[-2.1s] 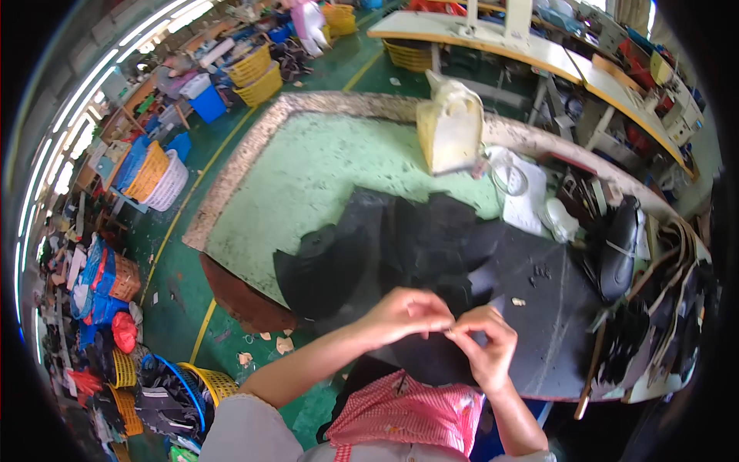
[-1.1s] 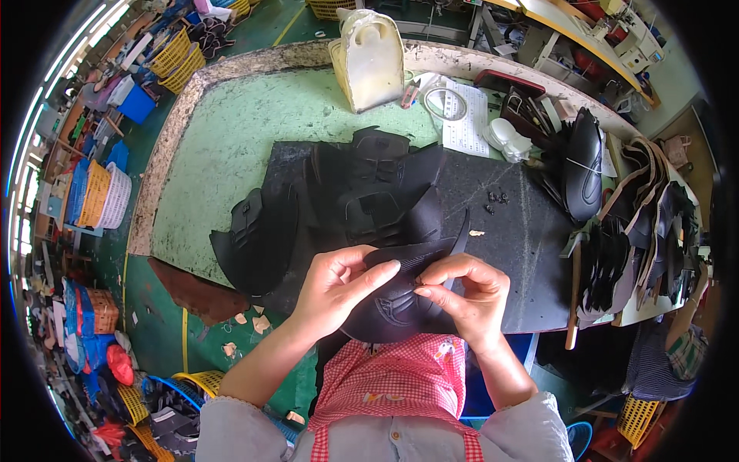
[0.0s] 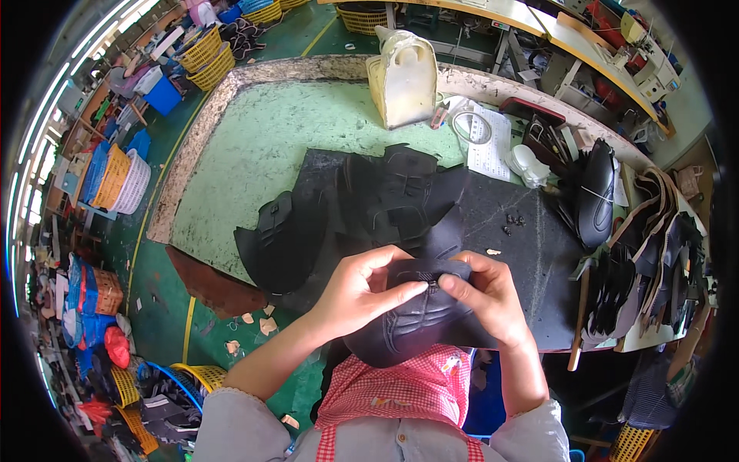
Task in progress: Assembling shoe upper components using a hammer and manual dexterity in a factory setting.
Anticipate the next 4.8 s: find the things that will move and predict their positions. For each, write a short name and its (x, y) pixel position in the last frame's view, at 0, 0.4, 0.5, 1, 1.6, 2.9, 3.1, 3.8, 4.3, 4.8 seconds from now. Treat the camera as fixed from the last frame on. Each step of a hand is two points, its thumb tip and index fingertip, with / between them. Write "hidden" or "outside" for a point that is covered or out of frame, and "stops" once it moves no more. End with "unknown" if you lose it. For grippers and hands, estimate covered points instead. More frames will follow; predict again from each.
black leather shoe upper: (406, 310) (407, 320) (405, 323) (406, 330) (408, 358) (288, 242) stops
black leather shoe upper: (404, 191) (404, 191) (404, 191) (404, 191) (404, 191) (404, 191) (404, 277) (408, 296) (408, 296) (411, 302)
small dark metal buckle: (433, 283) (428, 301) (428, 304) hidden hidden hidden hidden hidden hidden hidden
small dark metal buckle: hidden hidden hidden hidden hidden hidden hidden (433, 323) (419, 306) (423, 292)
left hand: (419, 288)/(418, 271) (421, 300)/(418, 287) (423, 297)/(419, 286) (429, 291)/(417, 279) (429, 307)/(427, 296) (340, 220)/(338, 200) (416, 275)/(421, 263) (432, 314)/(431, 323) (418, 296)/(421, 297) (411, 266)/(408, 255)
right hand: (435, 285)/(436, 277) (435, 295)/(434, 286) (431, 299)/(435, 289) (427, 298)/(435, 283) (427, 312)/(433, 301) (511, 234)/(516, 226) (512, 235)/(517, 233) (435, 328)/(436, 319) (423, 307)/(426, 300) (430, 297)/(428, 284)

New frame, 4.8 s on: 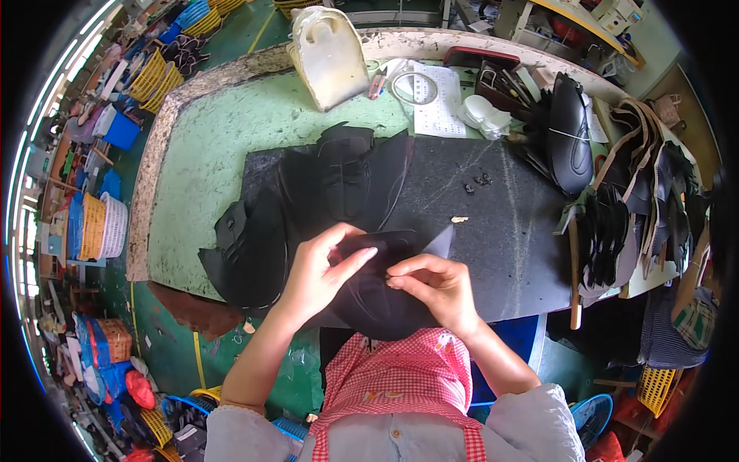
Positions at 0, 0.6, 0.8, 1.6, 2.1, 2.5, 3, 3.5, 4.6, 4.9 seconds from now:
black leather shoe upper: (381, 289) (378, 299) (378, 299) (382, 314) (376, 326) (379, 314) (374, 333) (307, 287) (246, 256) (246, 256)
left hand: (369, 253)/(364, 241) (375, 267)/(376, 257) (378, 270)/(379, 259) (375, 269)/(378, 262) (383, 279)/(376, 270) (385, 283)/(376, 274) (382, 298)/(379, 288) (270, 250)/(261, 241) (399, 270)/(403, 265) (401, 264)/(401, 262)
right hand: (395, 282)/(392, 269) (395, 284)/(400, 272) (398, 282)/(402, 269) (402, 273)/(395, 257) (391, 282)/(397, 271) (391, 289)/(394, 271) (379, 303)/(378, 287) (392, 250)/(393, 230) (407, 283)/(412, 262) (404, 277)/(403, 253)

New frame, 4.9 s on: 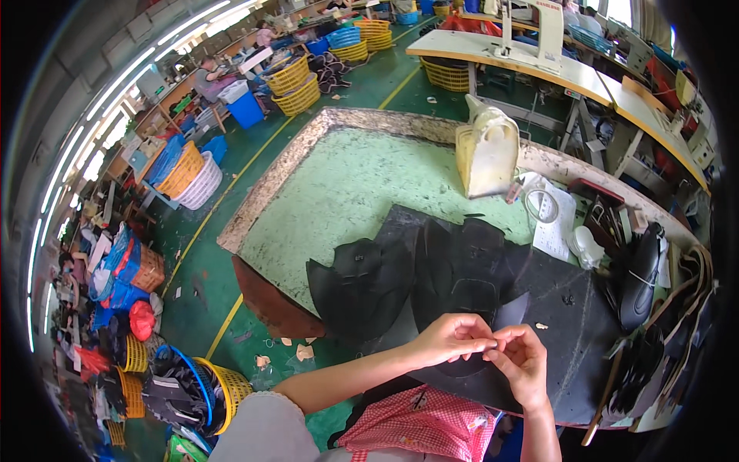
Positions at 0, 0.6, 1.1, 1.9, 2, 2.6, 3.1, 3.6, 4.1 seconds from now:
black leather shoe upper: (468, 329) (468, 329) (468, 329) (491, 344) (494, 346) stops
small dark metal buckle: (491, 349) (490, 357) (484, 356) (497, 336) (500, 338) (511, 338) (485, 348) (507, 346) (500, 353)
left hand: (489, 344)/(487, 343) (491, 353)/(486, 354) (483, 348)/(485, 351) (481, 316)/(486, 309) (482, 321)/(487, 315) (482, 330)/(491, 322) (482, 327)/(491, 319) (491, 326)/(503, 304) (485, 307)/(479, 299)
right hand: (488, 355)/(496, 336) (486, 363)/(494, 355) (477, 357)/(489, 350) (497, 342)/(504, 333) (499, 343)/(508, 334) (507, 343)/(515, 336) (483, 358)/(493, 352) (509, 353)/(514, 344) (503, 356)/(510, 348)

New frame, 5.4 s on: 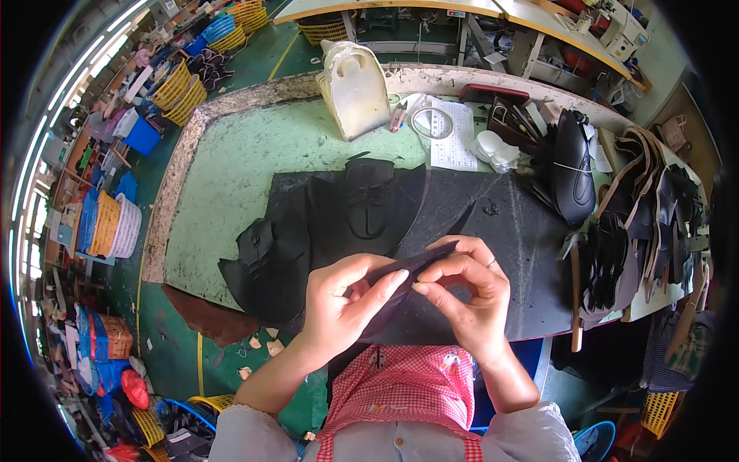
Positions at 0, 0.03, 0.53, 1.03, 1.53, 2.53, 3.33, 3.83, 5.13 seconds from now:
black leather shoe upper: (398, 289) (398, 288) (394, 292) (388, 305) (403, 311) (356, 337) (362, 338) (405, 249) (406, 275)
hammer with wooden handle: (576, 283) (576, 283) (576, 283) (576, 283) (576, 283) (576, 283) (576, 283) (576, 274) (539, 279)
left hand: (397, 275)/(395, 270) (397, 275)/(395, 269) (392, 276)/(392, 271) (387, 273)/(392, 268) (404, 290)/(402, 279) (358, 303)/(358, 292) (355, 317)/(357, 304) (401, 313)/(419, 306) (363, 303)/(363, 298)
right hand: (415, 288)/(422, 275) (415, 287)/(422, 274) (416, 286)/(424, 273) (415, 284)/(413, 261) (411, 292)/(421, 277) (368, 307)/(373, 294) (371, 320)/(379, 303) (566, 252)/(578, 236) (521, 273)/(523, 262)

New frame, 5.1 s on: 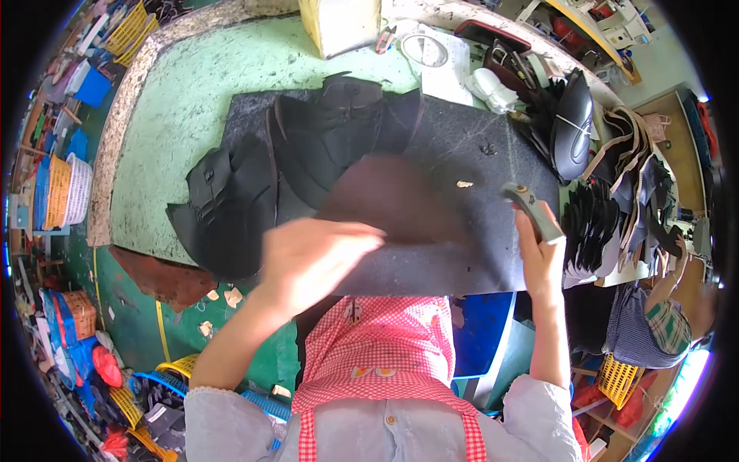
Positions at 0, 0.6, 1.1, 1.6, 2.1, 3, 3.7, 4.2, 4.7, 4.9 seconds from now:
black leather shoe upper: (390, 214) (217, 214) stops
black leather shoe upper: (344, 133) (344, 133) (397, 248) (402, 257) (402, 257) (386, 265) (380, 262) (378, 264) (371, 267) (369, 271)
hammer with wooden handle: (538, 231) (535, 210) (547, 223) (562, 239) stops
small dark metal buckle: hidden hidden hidden (430, 226) (425, 253) hidden (395, 246) (397, 242) (394, 245) (396, 251)
left hand: (345, 248)/(347, 243) (343, 170)/(342, 125) (404, 277)/(415, 263) (424, 228)/(413, 228) (422, 252)/(423, 256) (387, 209)/(383, 200) (383, 229)/(384, 221) (379, 233)/(379, 227) (370, 228)/(367, 242) (366, 230)/(364, 244)
right hand: (517, 222)/(517, 210) (514, 174)/(515, 156) (495, 148)/(495, 144) (428, 231)/(433, 225) (429, 259)/(444, 247) (412, 246)/(416, 233) (398, 251)/(403, 237) (400, 246)/(407, 230) (397, 249)/(405, 235) (398, 258)/(406, 241)

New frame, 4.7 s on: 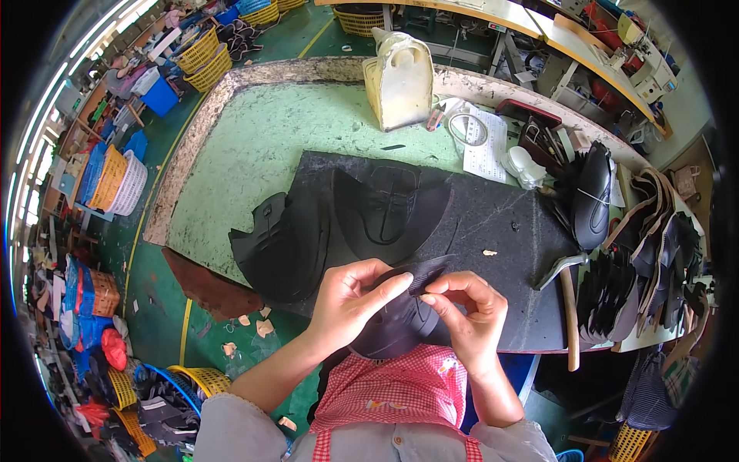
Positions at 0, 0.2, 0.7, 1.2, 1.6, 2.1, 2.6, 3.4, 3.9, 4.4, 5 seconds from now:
black leather shoe upper: (401, 312) (399, 314) (404, 315) (409, 325) (426, 316) (422, 332) (407, 344) (400, 249) (403, 281) (399, 300) (402, 316)
hammer with wooden handle: (570, 303) (570, 303) (570, 303) (570, 303) hidden hidden hidden (568, 291) (571, 292) (505, 356) (476, 370)
left hand: (404, 278)/(400, 290) (401, 279)/(398, 291) (408, 292)/(412, 284) (423, 301)/(423, 286) (426, 297)/(424, 284) (429, 308)/(417, 304) (427, 322)/(425, 315) (400, 319)/(416, 309) (398, 337)/(424, 323) (428, 323)/(447, 296) (417, 317)/(428, 308)
right hand: (423, 298)/(431, 288) (423, 305)/(431, 292) (427, 301)/(433, 289) (428, 298)/(446, 281) (442, 281)/(445, 268) (433, 302)/(432, 287) (433, 312)/(430, 291) (556, 289)/(566, 265) (563, 282)/(570, 275) (476, 345)/(484, 333) (452, 359)/(461, 340)

